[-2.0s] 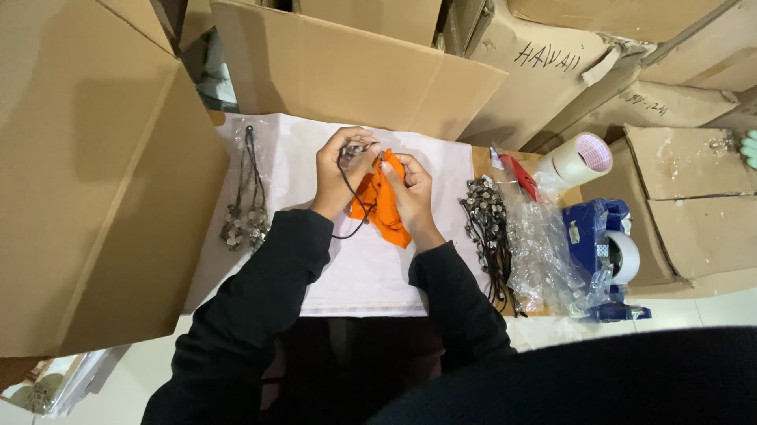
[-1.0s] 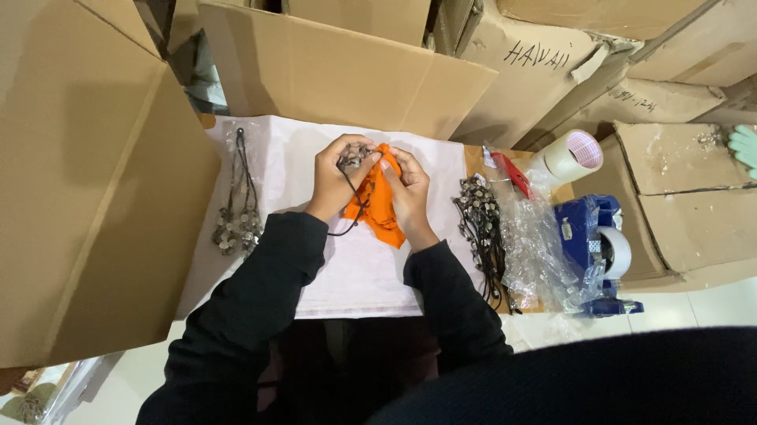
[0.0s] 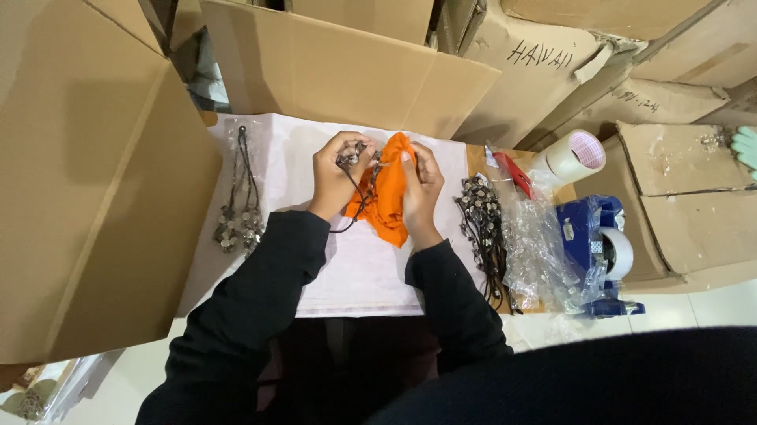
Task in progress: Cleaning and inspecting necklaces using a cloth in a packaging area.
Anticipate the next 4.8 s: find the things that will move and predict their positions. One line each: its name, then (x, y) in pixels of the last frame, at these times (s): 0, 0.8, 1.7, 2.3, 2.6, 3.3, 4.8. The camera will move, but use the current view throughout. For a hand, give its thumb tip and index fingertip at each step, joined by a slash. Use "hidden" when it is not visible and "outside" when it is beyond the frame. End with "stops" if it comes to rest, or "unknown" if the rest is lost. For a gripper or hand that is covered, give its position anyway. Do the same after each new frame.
right hand: (405, 151)/(406, 145) (391, 161)/(388, 154) (382, 163)/(380, 153) (387, 163)/(387, 156) (386, 161)/(388, 154) (378, 163)/(380, 146) (385, 158)/(376, 156)

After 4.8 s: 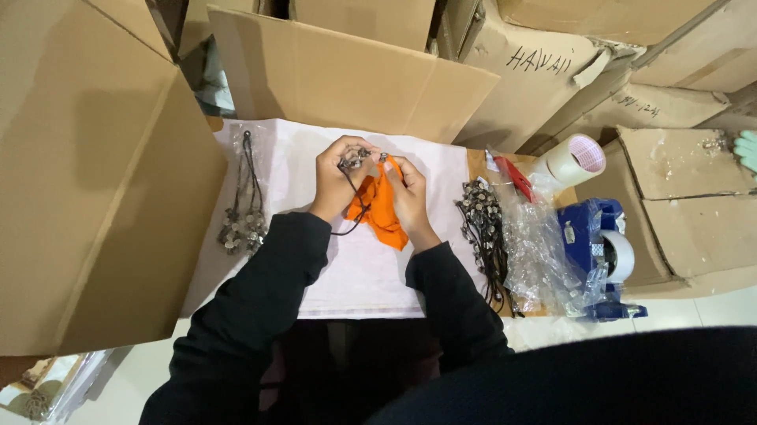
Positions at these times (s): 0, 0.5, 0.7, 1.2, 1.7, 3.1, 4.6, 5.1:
black cord necklace with metallic beads: (354, 159) (358, 165) (358, 164) (356, 159) (354, 160) (361, 163) stops
left hand: (377, 155)/(371, 149) (382, 163)/(380, 152) (382, 164)/(380, 155) (376, 157)/(373, 150) (373, 155)/(370, 147) (387, 160)/(384, 155) (379, 160)/(387, 152) (378, 158)/(379, 139)
right hand: (385, 160)/(377, 159) (394, 164)/(384, 172) (394, 164)/(383, 170) (396, 153)/(389, 153) (381, 162)/(377, 153) (386, 162)/(379, 164) (400, 160)/(396, 159) (409, 152)/(412, 149)

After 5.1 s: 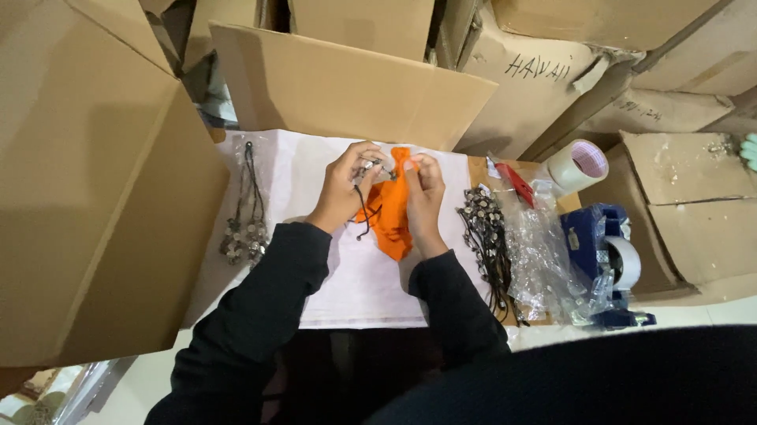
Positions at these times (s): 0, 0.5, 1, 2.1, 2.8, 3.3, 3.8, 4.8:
black cord necklace with metallic beads: (367, 170) (358, 164) (362, 168) (361, 175) (360, 170) (364, 169) (353, 164) (367, 180)
left hand: (378, 167)/(378, 148) (374, 161)/(364, 144) (378, 165)/(375, 154) (378, 171)/(372, 153) (379, 169)/(378, 159) (381, 164)/(379, 161) (371, 160)/(369, 155) (385, 174)/(390, 168)
right hand: (409, 161)/(412, 158) (376, 176)/(382, 156) (394, 164)/(386, 174) (408, 166)/(398, 166) (386, 172)/(385, 164) (413, 163)/(411, 155) (384, 171)/(380, 166) (398, 169)/(384, 168)

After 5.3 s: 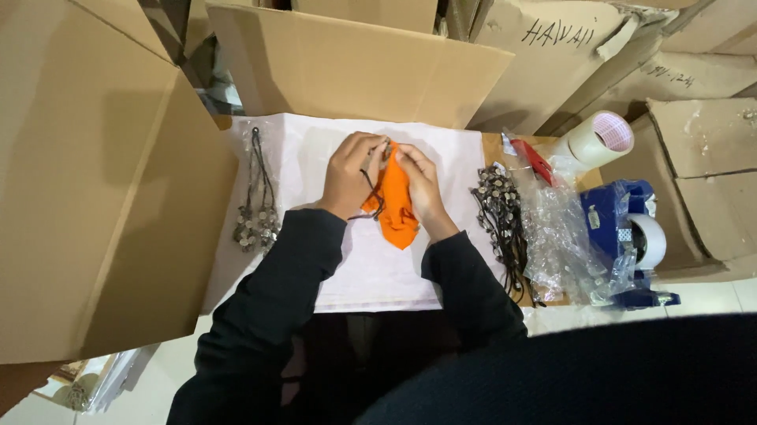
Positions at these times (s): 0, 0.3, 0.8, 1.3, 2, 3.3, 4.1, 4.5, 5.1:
orange cloth: (395, 198) (389, 201) (391, 190) (393, 188) (394, 196) (398, 189) (397, 200) (392, 195) (395, 181)
black cord necklace with metallic beads: (373, 159) (371, 151) (372, 151) (366, 148) (375, 155) (357, 139) (375, 150) (372, 142) (370, 140)
left hand: (383, 144)/(386, 142) (394, 152)/(383, 138) (385, 141)/(384, 142) (382, 138)/(379, 136) (395, 143)/(395, 142) (368, 130)/(370, 127) (393, 145)/(391, 143) (391, 137)/(385, 139) (385, 133)/(377, 138)
right hand: (394, 149)/(387, 150) (388, 158)/(386, 148) (408, 149)/(402, 151) (402, 147)/(401, 136) (407, 148)/(399, 165) (433, 142)/(420, 146) (400, 152)/(399, 157) (403, 142)/(398, 157) (415, 150)/(409, 130)

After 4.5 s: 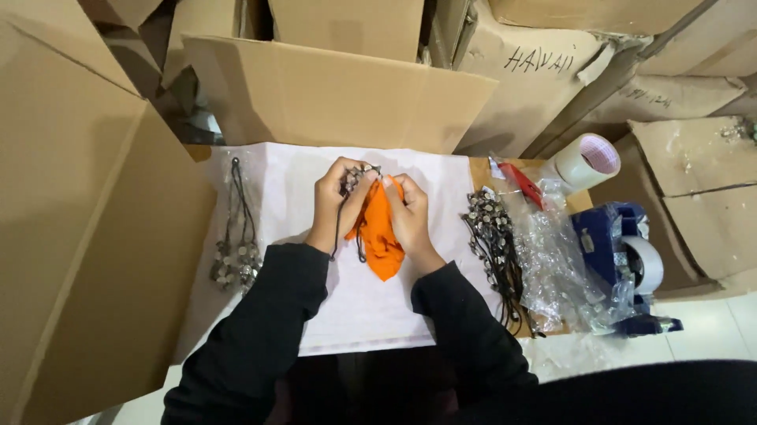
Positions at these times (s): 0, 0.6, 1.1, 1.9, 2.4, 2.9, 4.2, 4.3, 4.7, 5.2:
left hand: (374, 172)/(367, 174) (368, 168)/(359, 174) (372, 174)/(363, 175) (363, 171)/(341, 168) (370, 187)/(354, 177) (373, 190)/(362, 179) (377, 186)/(354, 171) stops
right hand: (387, 177)/(382, 191) (400, 184)/(392, 163) (377, 185)/(375, 173) (399, 179)/(402, 171) (384, 191)/(383, 179) (395, 190)/(388, 182) (389, 187)/(389, 180) (391, 185)/(390, 180) (422, 174)/(410, 178) (392, 184)/(389, 181)

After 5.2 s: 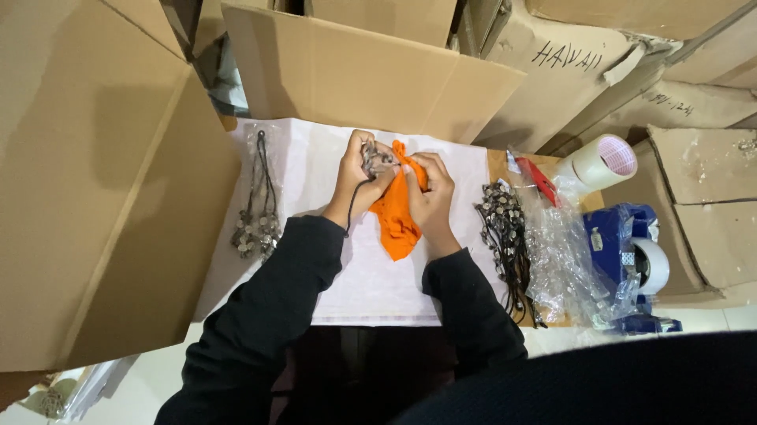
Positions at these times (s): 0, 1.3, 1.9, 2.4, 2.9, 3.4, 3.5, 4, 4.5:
black cord necklace with metallic beads: (374, 158) (385, 171) (386, 171) (386, 170) (385, 170) (376, 165) (375, 166) (322, 137) (293, 127)
left hand: (394, 166)/(374, 148) (391, 170)/(382, 169) (402, 169)/(403, 163) (398, 167)/(401, 165) (402, 167)/(402, 165) (397, 160)/(397, 161) (396, 159)/(396, 160) (338, 122)/(338, 122) (302, 107)/(301, 105)
right hand: (409, 163)/(406, 159) (408, 167)/(404, 159) (411, 165)/(407, 159) (406, 165)/(401, 158) (426, 160)/(416, 156) (403, 165)/(394, 166) (403, 164)/(391, 174) (394, 175)/(387, 191) (405, 175)/(395, 185)

